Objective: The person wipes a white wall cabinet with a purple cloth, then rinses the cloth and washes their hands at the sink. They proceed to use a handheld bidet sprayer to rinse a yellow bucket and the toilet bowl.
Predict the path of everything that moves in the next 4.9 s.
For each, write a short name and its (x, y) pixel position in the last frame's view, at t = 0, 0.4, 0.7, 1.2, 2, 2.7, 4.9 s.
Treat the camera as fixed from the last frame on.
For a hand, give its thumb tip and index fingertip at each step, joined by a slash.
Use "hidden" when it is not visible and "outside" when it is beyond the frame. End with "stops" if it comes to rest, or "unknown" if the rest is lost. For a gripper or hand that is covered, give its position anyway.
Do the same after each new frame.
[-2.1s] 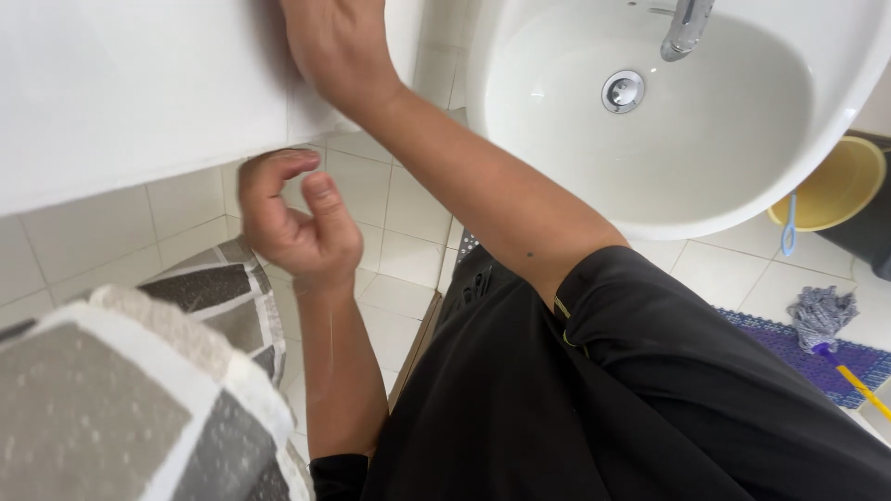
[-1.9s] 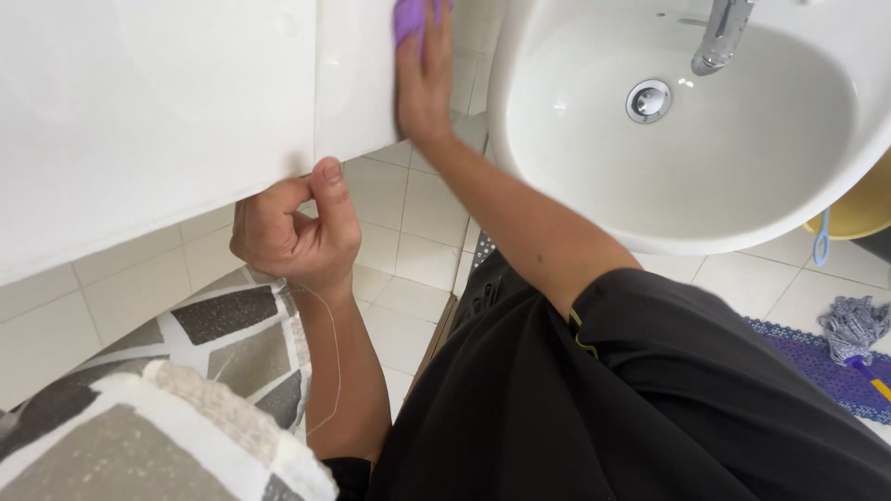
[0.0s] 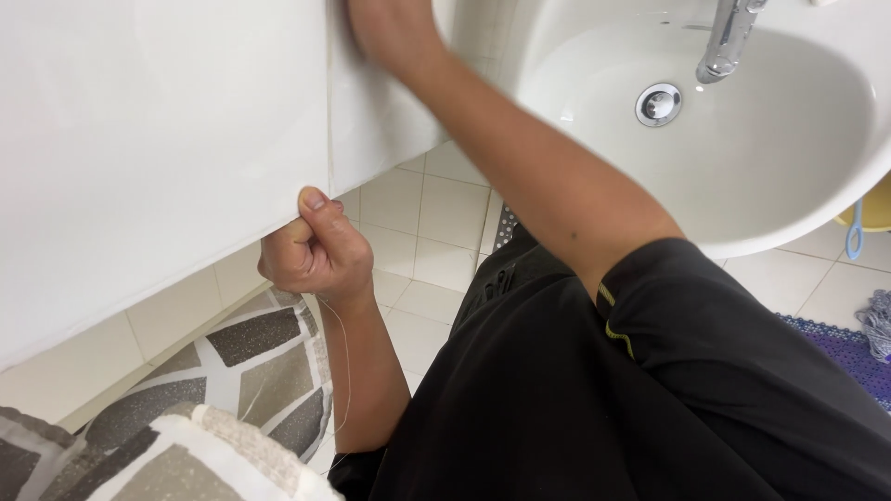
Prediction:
purple cloth: hidden (352, 18) (387, 20) (436, 24) (340, 57) (424, 105) hidden

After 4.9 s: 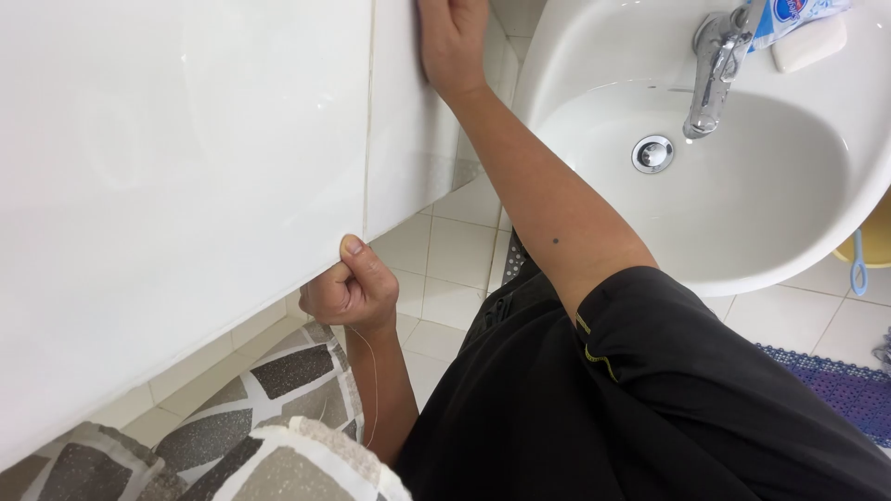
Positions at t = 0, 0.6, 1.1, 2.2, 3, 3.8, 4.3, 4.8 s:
purple cloth: hidden hidden hidden hidden hidden (448, 19) (408, 118) (453, 81)
right hand: outside/(417, 4) outside outside outside outside (416, 5)/outside (381, 150)/(402, 85) (451, 80)/(461, 64)

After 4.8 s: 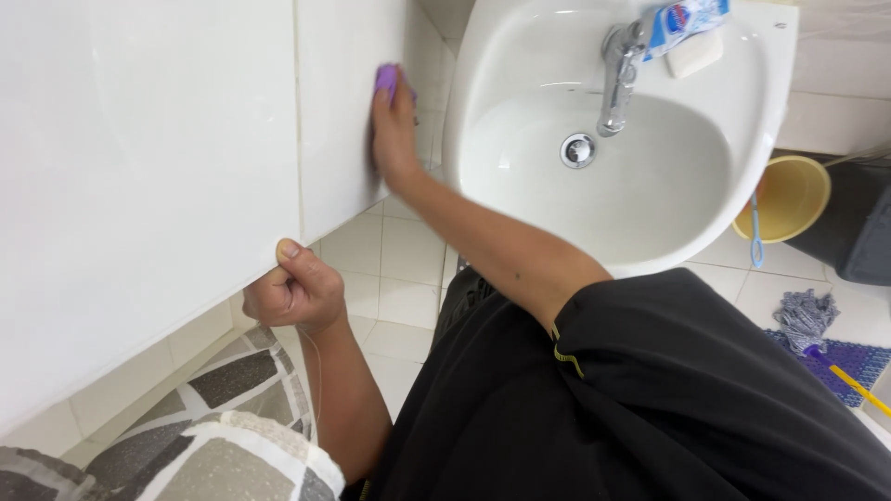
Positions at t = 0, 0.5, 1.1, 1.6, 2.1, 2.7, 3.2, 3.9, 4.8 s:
purple cloth: (390, 84) (490, 98) (720, 187) (595, 173) (571, 187) (599, 165) (576, 166) (580, 155) (535, 138)
left hand: (277, 242)/(298, 279) (284, 235)/(302, 268) (604, 171)/(591, 153) (687, 103)/(666, 67) (662, 120)/(658, 76) (627, 130)/(607, 121) (576, 136)/(574, 124) (588, 115)/(579, 147) (533, 99)/(526, 118)
right hand: (387, 83)/(397, 67) (521, 47)/(490, 45) (763, 168)/(727, 153) (619, 130)/(594, 130) (568, 114)/(550, 125) (640, 147)/(602, 133) (564, 208)/(588, 141) (563, 181)/(568, 156) (520, 170)/(535, 133)

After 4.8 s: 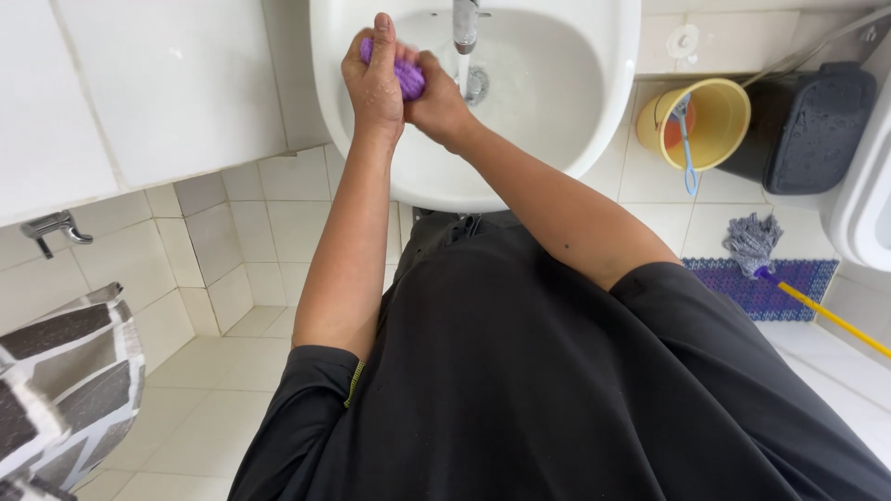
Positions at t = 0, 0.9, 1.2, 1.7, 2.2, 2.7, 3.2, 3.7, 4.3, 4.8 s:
purple cloth: (400, 72) (397, 57) (401, 55) (370, 83) (396, 55) (397, 23) (418, 15) (409, 24) (391, 7) outside
left hand: (375, 25)/(384, 51) (347, 26)/(338, 31) (349, 14)/(345, 35) (290, 22)/(325, 13) (348, 60)/(337, 41) (346, 48)/(327, 25) (330, 16)/outside (374, 74)/(358, 21) (292, 35)/(302, 3) (366, 7)/outside
right hand: (396, 109)/(406, 70) (465, 26)/(444, 25) (483, 37)/(483, 26) (473, 48)/(394, 41) (432, 44)/outside (443, 8)/outside outside (469, 43)/outside outside outside

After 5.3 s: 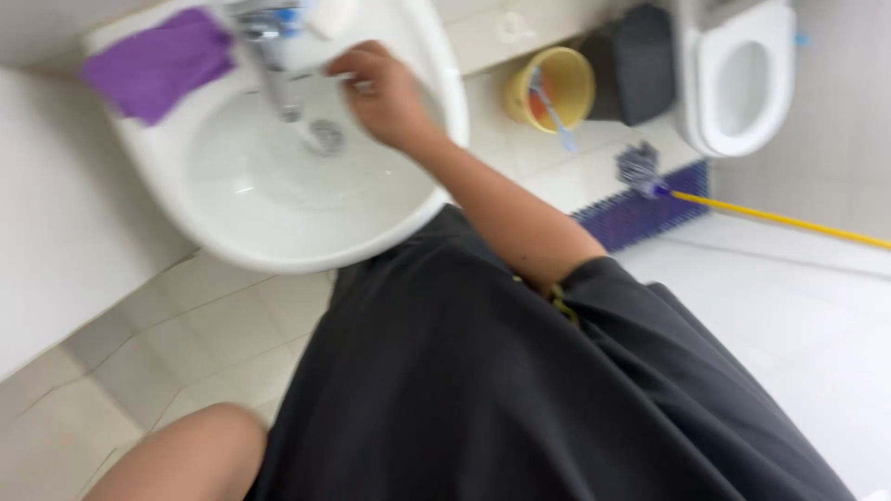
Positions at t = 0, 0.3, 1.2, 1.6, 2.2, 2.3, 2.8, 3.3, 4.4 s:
left hand: (296, 76)/(275, 58) (338, 100)/(322, 85) (260, 218)/(248, 210) (227, 190)/(217, 182) (301, 102)/(308, 101) (310, 110)/(287, 100) (318, 107)/(318, 106) (307, 134)/(308, 131) (300, 146)/(306, 147)
right hand: (347, 80)/(327, 72) (338, 84)/(321, 77) (312, 103)/(301, 93) (277, 98)/(281, 124) (310, 113)/(309, 110) (298, 125)/(300, 127) (317, 116)/(304, 123) (328, 73)/(316, 28) (297, 135)/(288, 120)

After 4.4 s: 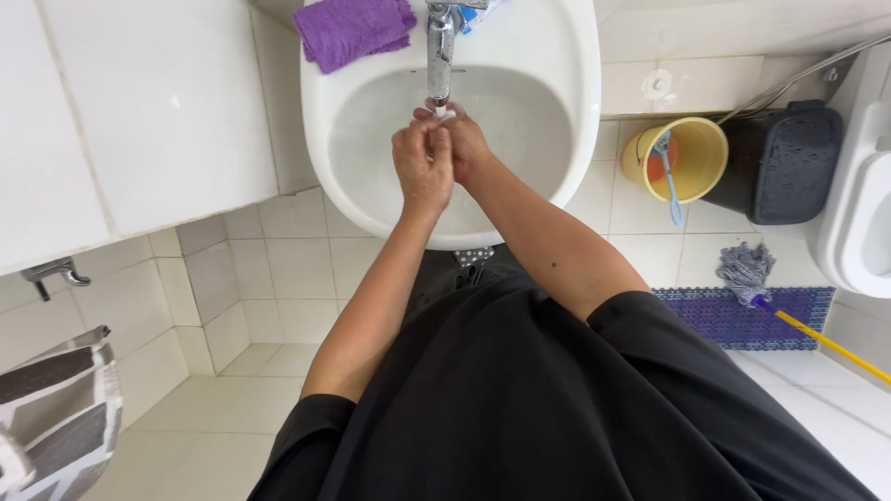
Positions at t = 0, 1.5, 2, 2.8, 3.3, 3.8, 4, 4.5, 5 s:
white soap bar: hidden hidden (528, 7) (537, 38) (537, 38) (537, 38) (537, 38) (537, 38) hidden
left hand: (437, 126)/(439, 129) (524, 158)/(527, 120) (495, 161)/(500, 117) (511, 121)/(520, 73) (490, 114)/(484, 81) (433, 111)/(426, 96) (428, 98)/(417, 86) (463, 68)/(458, 81) (432, 101)/(426, 79)
right hand: (435, 117)/(433, 102) (523, 21)/(543, 11) (510, 28)/outside (537, 97)/(525, 69) (504, 125)/(472, 111) (437, 94)/(429, 97) (438, 91)/(423, 92) (472, 106)/(466, 99) (435, 90)/(428, 87)

